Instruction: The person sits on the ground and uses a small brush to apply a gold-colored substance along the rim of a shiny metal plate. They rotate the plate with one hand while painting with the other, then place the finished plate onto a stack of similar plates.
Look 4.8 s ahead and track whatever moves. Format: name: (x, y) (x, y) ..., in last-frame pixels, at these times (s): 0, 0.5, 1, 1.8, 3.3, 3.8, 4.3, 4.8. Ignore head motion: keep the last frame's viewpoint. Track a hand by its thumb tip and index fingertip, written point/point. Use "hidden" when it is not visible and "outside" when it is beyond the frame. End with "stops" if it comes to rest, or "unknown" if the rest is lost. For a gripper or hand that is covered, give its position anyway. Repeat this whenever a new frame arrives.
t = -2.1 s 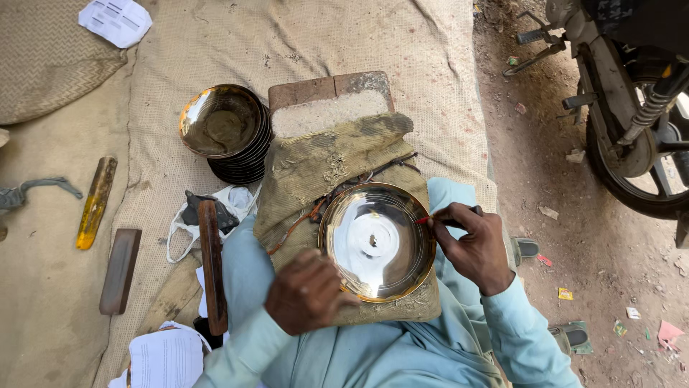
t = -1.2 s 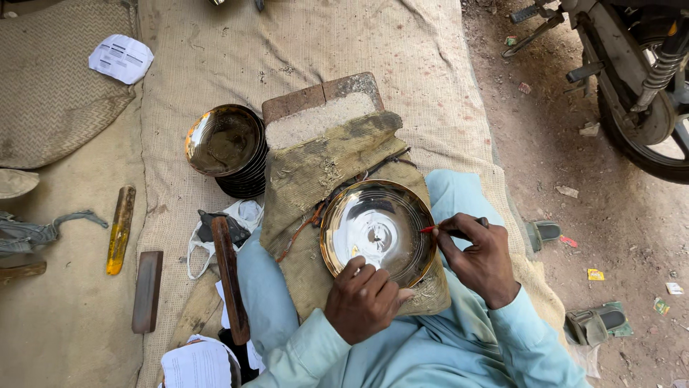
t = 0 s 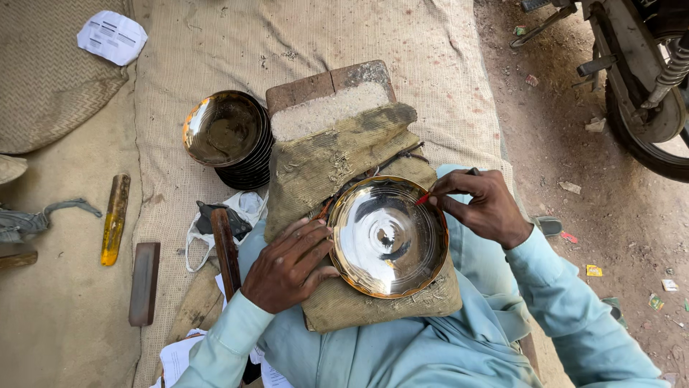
shiny metal plate with gold rim: (386, 237) (387, 238) (392, 234) (391, 228) (391, 223) (388, 223) (384, 224) (331, 242)
small red-tipped brush: (446, 188) (440, 184) (464, 211) (461, 203) (465, 214) (462, 215) (458, 218) (440, 224)
left hand: (336, 274)/(332, 242) (338, 273)/(333, 249) (398, 295)/(368, 301) (381, 289)/(351, 278) (423, 281)/(398, 286) (423, 282)/(398, 289) (423, 283)/(403, 280) (282, 261)/(288, 258)
right hand: (434, 200)/(431, 194) (432, 198)/(430, 192) (453, 217)/(452, 212) (451, 211)/(450, 207) (451, 217)/(452, 212) (447, 218)/(448, 214) (444, 221)/(444, 217) (442, 229)/(445, 219)

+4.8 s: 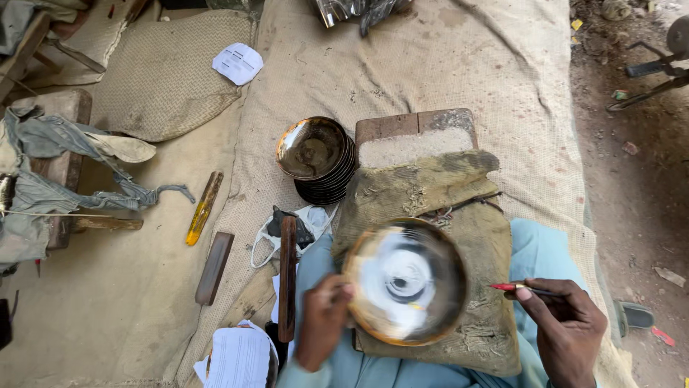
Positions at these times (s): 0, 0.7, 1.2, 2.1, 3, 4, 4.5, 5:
shiny metal plate with gold rim: (405, 281) (308, 159) stops
shiny metal plate with gold rim: hidden hidden (242, 376) (242, 376) (239, 373) (345, 308) (418, 294) (431, 293)
small red-tipped brush: (523, 289) (492, 294) (488, 295) (480, 293) (490, 284) (425, 327) (474, 285) (488, 284)
white printed paper sheet: (238, 358) (238, 358) (235, 378) hidden hidden hidden hidden hidden
white printed paper sheet: hidden hidden hidden (206, 377) (201, 370) (317, 264) (235, 285) hidden
left hand: (352, 287)/(356, 284) (260, 247)/(232, 238) (242, 370)/(215, 369) (320, 337)/(316, 317) outside (268, 297)/(268, 294) (221, 283)/(218, 271) (288, 345)/(296, 336)
right hand: (525, 294)/(530, 284) (490, 300)/(495, 288) (481, 305)/(496, 276) (479, 296)/(488, 274) (490, 287)/(498, 268) (401, 305)/(425, 308) (470, 261)/(487, 274) (483, 259)/(501, 271)

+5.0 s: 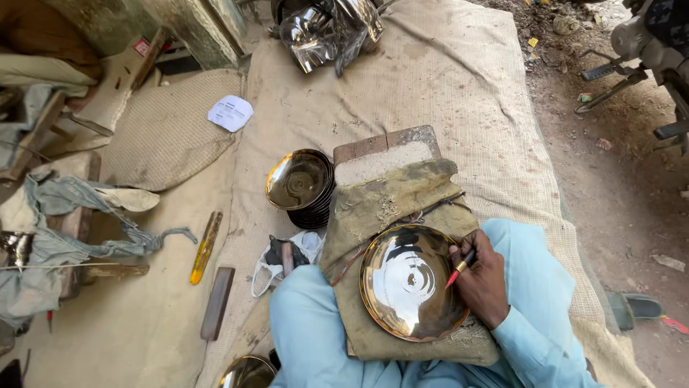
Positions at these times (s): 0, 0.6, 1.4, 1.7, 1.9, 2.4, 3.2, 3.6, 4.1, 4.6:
shiny metal plate with gold rim: (416, 282) (418, 287) (396, 290) (398, 292) (397, 293) (397, 293) (392, 289) (393, 290) (395, 297) (399, 298)
small red-tipped brush: (461, 267) (483, 285) (483, 275) (472, 278) (470, 278) (471, 278) (468, 275) (466, 274) (470, 284) (471, 281)
left hand: (297, 351)/(303, 343) (383, 310)/(361, 298) (376, 304)/(357, 253) (378, 310)/(358, 258) (378, 310)/(358, 258) (377, 312)/(356, 259) (378, 314)/(346, 275) (379, 314)/(347, 274) (386, 322)/(350, 292) (390, 327)/(352, 300)
right hand: (454, 246)/(471, 255) (468, 267)/(492, 272) (463, 281)/(469, 271) (453, 280)/(456, 275) (449, 282)/(454, 276) (451, 279)/(454, 275) (448, 281)/(453, 275) (448, 282)/(448, 275) (450, 289)/(452, 283) (452, 286)/(453, 279)

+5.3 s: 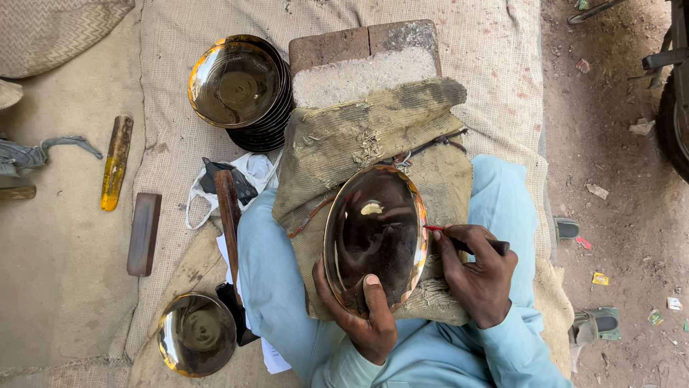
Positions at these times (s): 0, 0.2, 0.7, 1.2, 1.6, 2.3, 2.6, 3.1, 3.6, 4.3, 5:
small red-tipped brush: (466, 237) (467, 236) (471, 251) (465, 250) (466, 251) (467, 228) (463, 228) (466, 241) (464, 239) (472, 230) (474, 226)
right hand: (440, 237)/(446, 232) (439, 235)/(444, 231) (441, 250)/(447, 248) (438, 251)/(441, 246) (442, 263)/(443, 254) (439, 226)/(447, 223) (440, 234)/(441, 226) (437, 238)/(445, 236) (443, 248)/(443, 242) (445, 228)/(455, 224) (451, 237)/(452, 231)

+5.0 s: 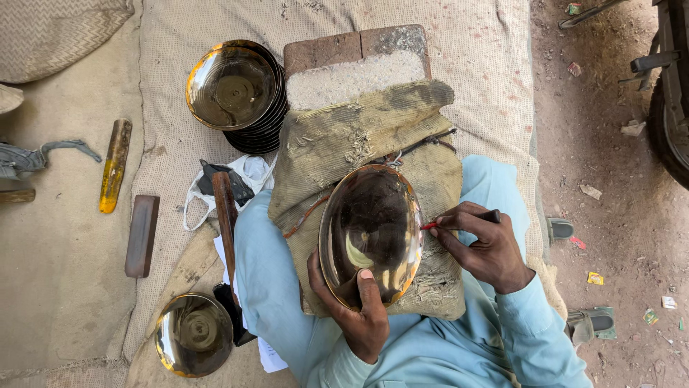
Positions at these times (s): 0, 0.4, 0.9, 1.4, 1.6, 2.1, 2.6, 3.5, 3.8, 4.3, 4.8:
shiny metal plate with gold rim: (370, 239) (370, 235) (371, 236) (373, 234) (374, 237) (375, 235) (369, 224) stops
small red-tipped brush: (460, 221) (457, 233) (459, 233) (458, 244) (459, 244) (457, 243) (460, 220) (459, 206) (454, 218) stops
left hand: (364, 274)/(314, 250) (366, 272)/(315, 253) (368, 273)/(317, 252) (373, 270)/(322, 257) (375, 271)/(323, 256) (374, 268)/(320, 247) (361, 260)/(316, 228) stops
right hand: (438, 232)/(439, 226) (429, 232)/(434, 228) (437, 242)/(438, 236) (430, 239)/(437, 237) (430, 240)/(435, 236) (434, 255)/(435, 245) (434, 218)/(441, 213) (442, 220)/(437, 210) (427, 222)/(435, 216) (433, 215)/(439, 211) (438, 228)/(438, 221)

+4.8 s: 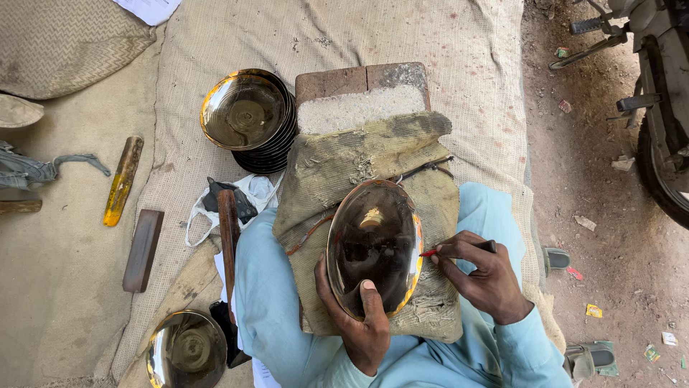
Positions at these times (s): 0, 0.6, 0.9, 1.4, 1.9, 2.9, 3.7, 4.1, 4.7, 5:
left hand: (367, 284)/(323, 255) (373, 285)/(327, 262) (372, 286)/(325, 263) (359, 277)/(330, 213) (370, 286)/(328, 251) (371, 284)/(327, 252) (372, 284)/(327, 253) (374, 283)/(328, 253) (374, 280)/(326, 247) (351, 273)/(331, 211)
right hand: (439, 260)/(439, 253) (435, 257)/(440, 251) (435, 270)/(436, 262) (438, 271)/(440, 263) (436, 237)/(445, 233) (438, 246)/(442, 244) (440, 259)/(445, 255) (438, 260)/(441, 254) (437, 271)/(437, 262) (439, 261)/(443, 256)

